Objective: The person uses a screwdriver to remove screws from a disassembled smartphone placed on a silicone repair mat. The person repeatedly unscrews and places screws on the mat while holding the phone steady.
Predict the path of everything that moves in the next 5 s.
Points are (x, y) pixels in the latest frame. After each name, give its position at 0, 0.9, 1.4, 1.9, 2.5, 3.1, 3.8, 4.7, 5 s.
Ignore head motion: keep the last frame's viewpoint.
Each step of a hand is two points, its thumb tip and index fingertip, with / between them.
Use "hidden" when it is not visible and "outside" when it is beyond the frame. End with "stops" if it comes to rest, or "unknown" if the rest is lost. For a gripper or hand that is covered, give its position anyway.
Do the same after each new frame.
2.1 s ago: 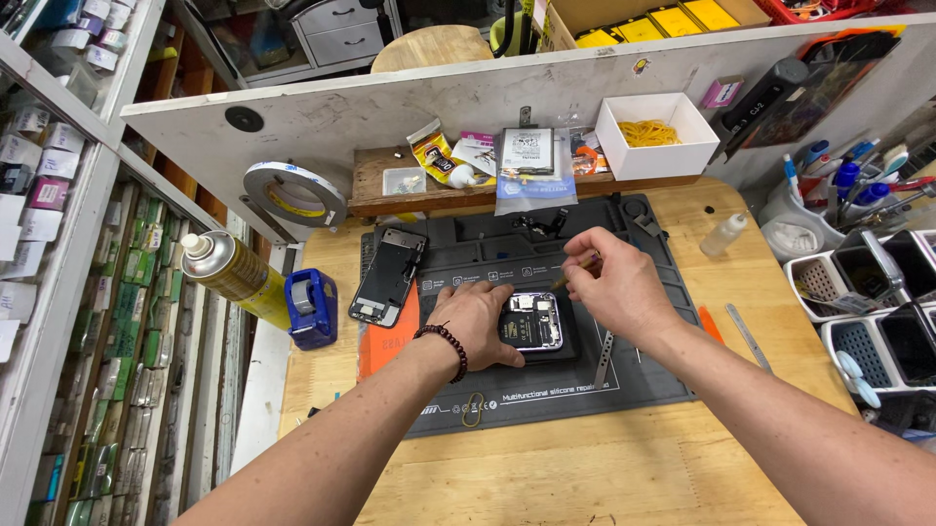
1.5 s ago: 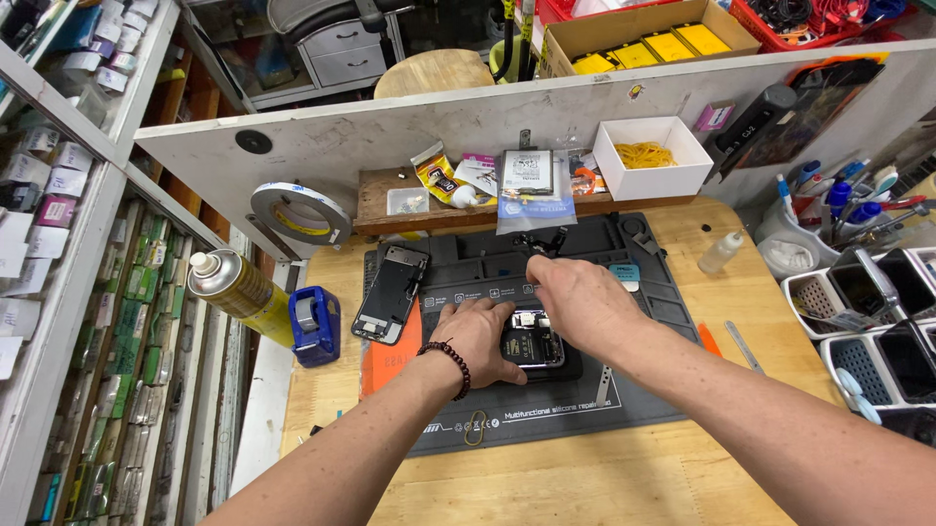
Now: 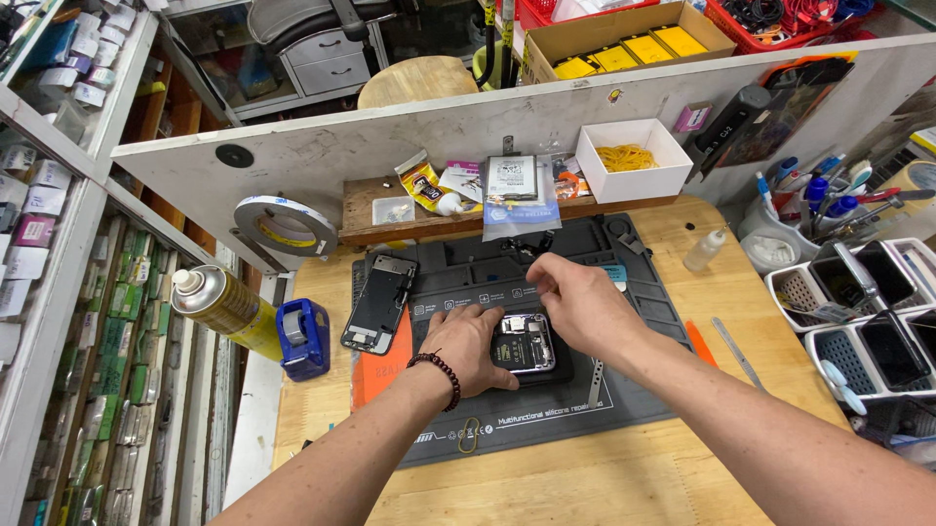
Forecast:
gold screwdriver with purple cap: (535, 288) (600, 306) (674, 333) hidden hidden (710, 348) hidden hidden hidden
opened smartphone body with exposed battery: (505, 346) (486, 342) stops
left hand: (514, 393)/(498, 312) (551, 319)/(542, 312) (561, 308)/(555, 311) (598, 283)/(604, 278) (617, 296)/(619, 275) (647, 310)/(653, 295) (638, 363)/(635, 360) stops
right hand: (545, 291)/(536, 279) (603, 299)/(604, 285) (675, 310)/(657, 295) (655, 320)/(655, 310) (647, 304)/(654, 303) (693, 354)/(698, 351) (661, 371)/(660, 363) (666, 374)/(667, 367) (676, 367)/(671, 357)

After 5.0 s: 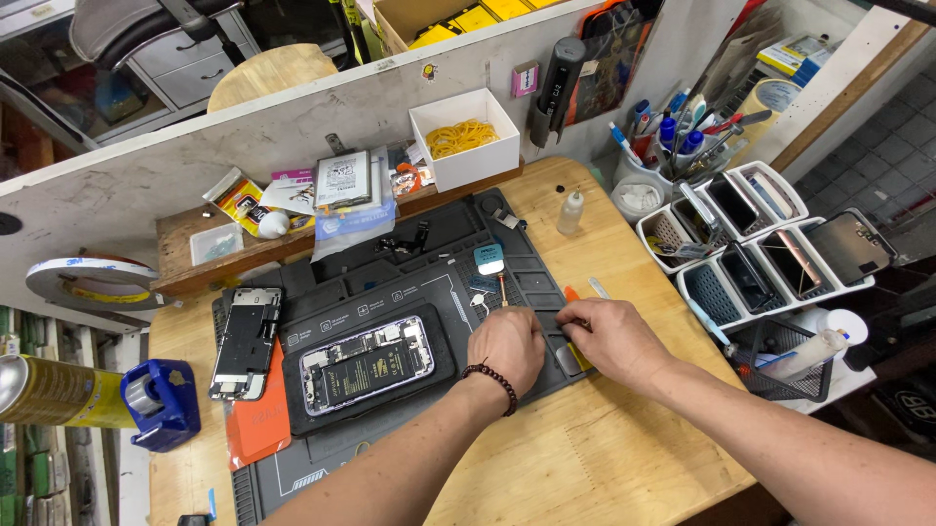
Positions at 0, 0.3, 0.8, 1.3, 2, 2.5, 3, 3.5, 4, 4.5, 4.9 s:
gold screwdriver with purple cap: hidden hidden hidden (482, 298) (445, 310) (439, 306) (438, 306) hidden hidden hidden (429, 297)
left hand: (535, 333)/(532, 336) (502, 331)/(498, 332) (351, 338)/(353, 336) (382, 367)/(356, 312) (408, 392)/(382, 322) (410, 392)/(385, 324) (409, 393)/(385, 324) (410, 392)/(384, 329) (408, 389)/(384, 325) (409, 388)/(382, 326) (410, 392)/(377, 298)
right hand: (566, 328)/(562, 319) (521, 309)/(518, 300) (392, 261)/(393, 248) (458, 247)/(462, 266) (435, 309)/(437, 292) (429, 308)/(429, 288) (428, 306)/(427, 286) (393, 308)/(409, 298) (387, 312)/(392, 308) (398, 308)/(398, 300) (426, 301)/(413, 288)

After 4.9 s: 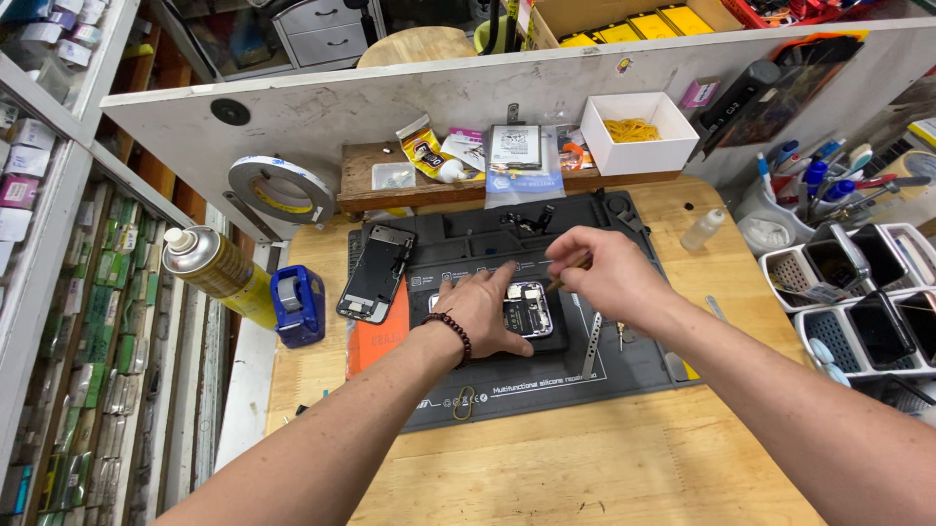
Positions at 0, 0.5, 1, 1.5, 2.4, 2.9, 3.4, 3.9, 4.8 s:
gold screwdriver with purple cap: (567, 273) (628, 293) (716, 321) (720, 310) (581, 283) (581, 285) hidden hidden hidden
left hand: (527, 356)/(511, 264) (574, 309)/(571, 310) (632, 294)/(642, 289) (624, 265)/(633, 263) (533, 364)/(509, 272) stops
right hand: (564, 276)/(553, 261) (631, 286)/(627, 271) (717, 315)/(717, 304) (717, 303)/(715, 289) (568, 278)/(568, 265) (570, 282)/(568, 267) (548, 284)/(552, 272) (529, 284)/(540, 277) (553, 278)/(541, 272)

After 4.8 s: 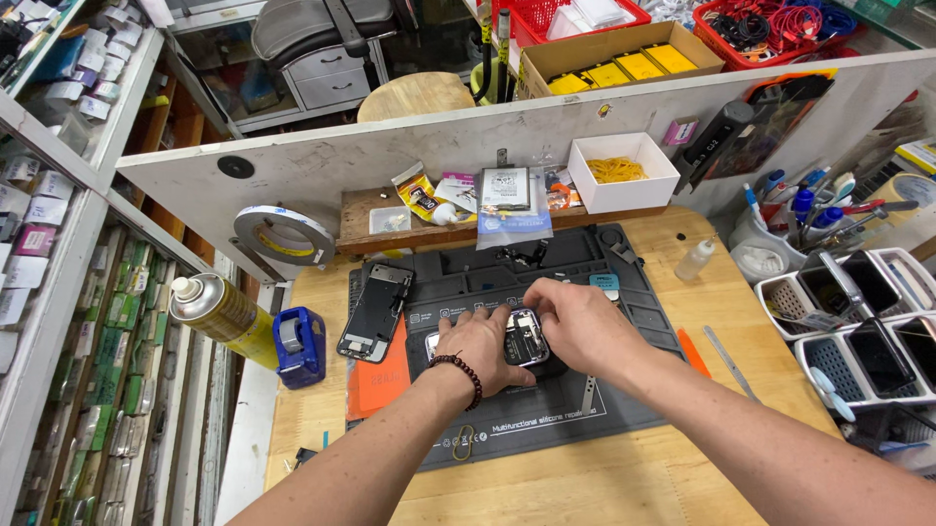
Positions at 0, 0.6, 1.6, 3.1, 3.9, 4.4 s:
gold screwdriver with purple cap: hidden (570, 309) (718, 354) (570, 320) hidden hidden
opened smartphone body with exposed battery: (491, 342) (486, 343) (465, 358) (488, 340) stops
left hand: (531, 390)/(505, 307) (527, 347)/(516, 327) (636, 325)/(643, 322) (525, 377)/(500, 322) stops
right hand: (543, 310)/(531, 304) (565, 318)/(552, 294) (716, 352)/(713, 334) (563, 321)/(557, 302) (556, 317)/(550, 305) (534, 321)/(526, 307)

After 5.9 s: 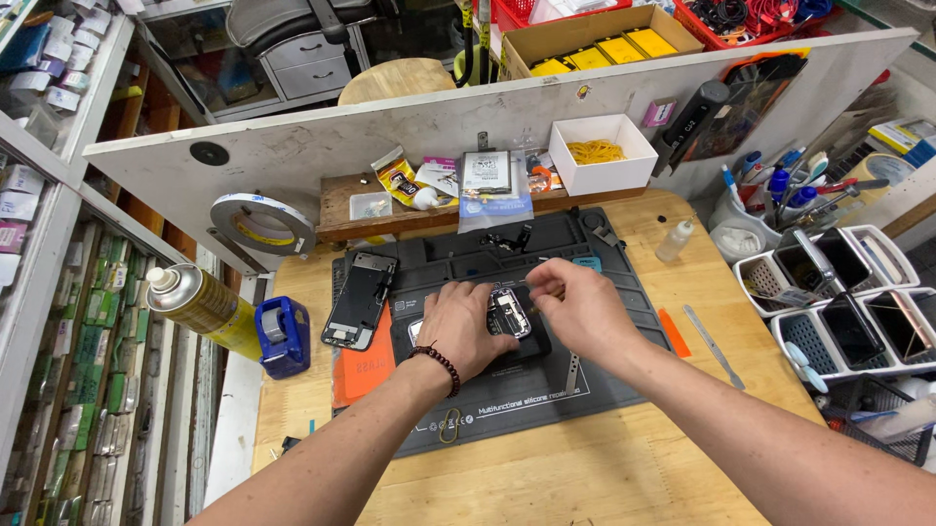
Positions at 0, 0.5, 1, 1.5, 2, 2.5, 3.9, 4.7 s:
gold screwdriver with purple cap: hidden (579, 303) (681, 345) (678, 338) (683, 327) (594, 308) hidden hidden
left hand: (513, 345)/(492, 284) (530, 325)/(528, 324) (611, 301)/(613, 301) (608, 292)/(614, 287) (591, 289)/(593, 284) (509, 301)/(505, 272) (512, 363)/(487, 303) (512, 362)/(487, 304)
right hand: (538, 296)/(533, 282) (570, 296)/(569, 285) (675, 335)/(674, 326) (672, 328)/(669, 320) (677, 315)/(674, 307) (590, 300)/(586, 288) (522, 312)/(521, 302) (519, 306)/(504, 301)

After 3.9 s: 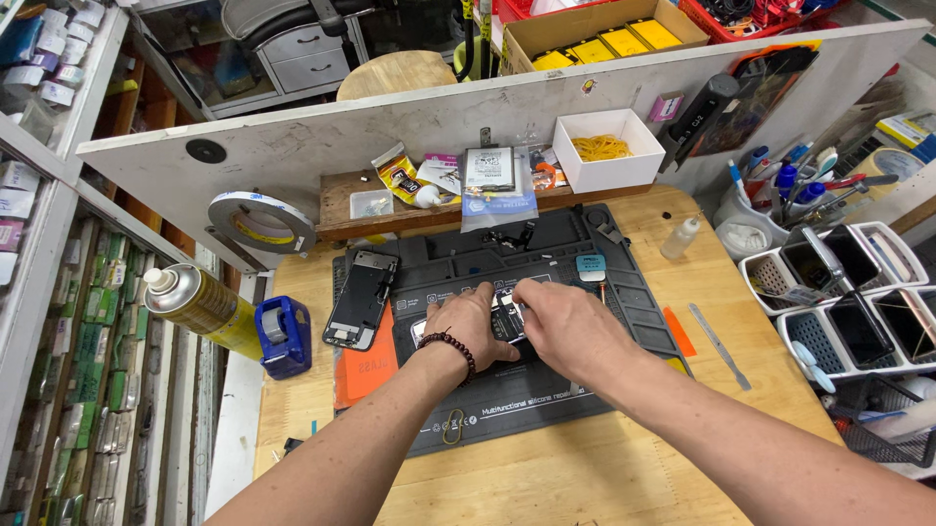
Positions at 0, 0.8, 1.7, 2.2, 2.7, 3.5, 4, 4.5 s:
gold screwdriver with purple cap: hidden hidden hidden (581, 301) (662, 327) (684, 339) (580, 307) (519, 297)
left hand: (515, 363)/(489, 302) (515, 362)/(489, 303) (516, 362)/(488, 303) (528, 329)/(519, 318) (595, 302)/(590, 303) (619, 289)/(620, 285) (466, 279)/(477, 274) (488, 292)/(496, 280)
right hand: (525, 312)/(524, 302) (522, 306)/(507, 301) (543, 307)/(520, 299) (577, 296)/(572, 279) (664, 312)/(668, 294) (684, 320)/(684, 297) (565, 320)/(567, 318) (515, 308)/(520, 308)

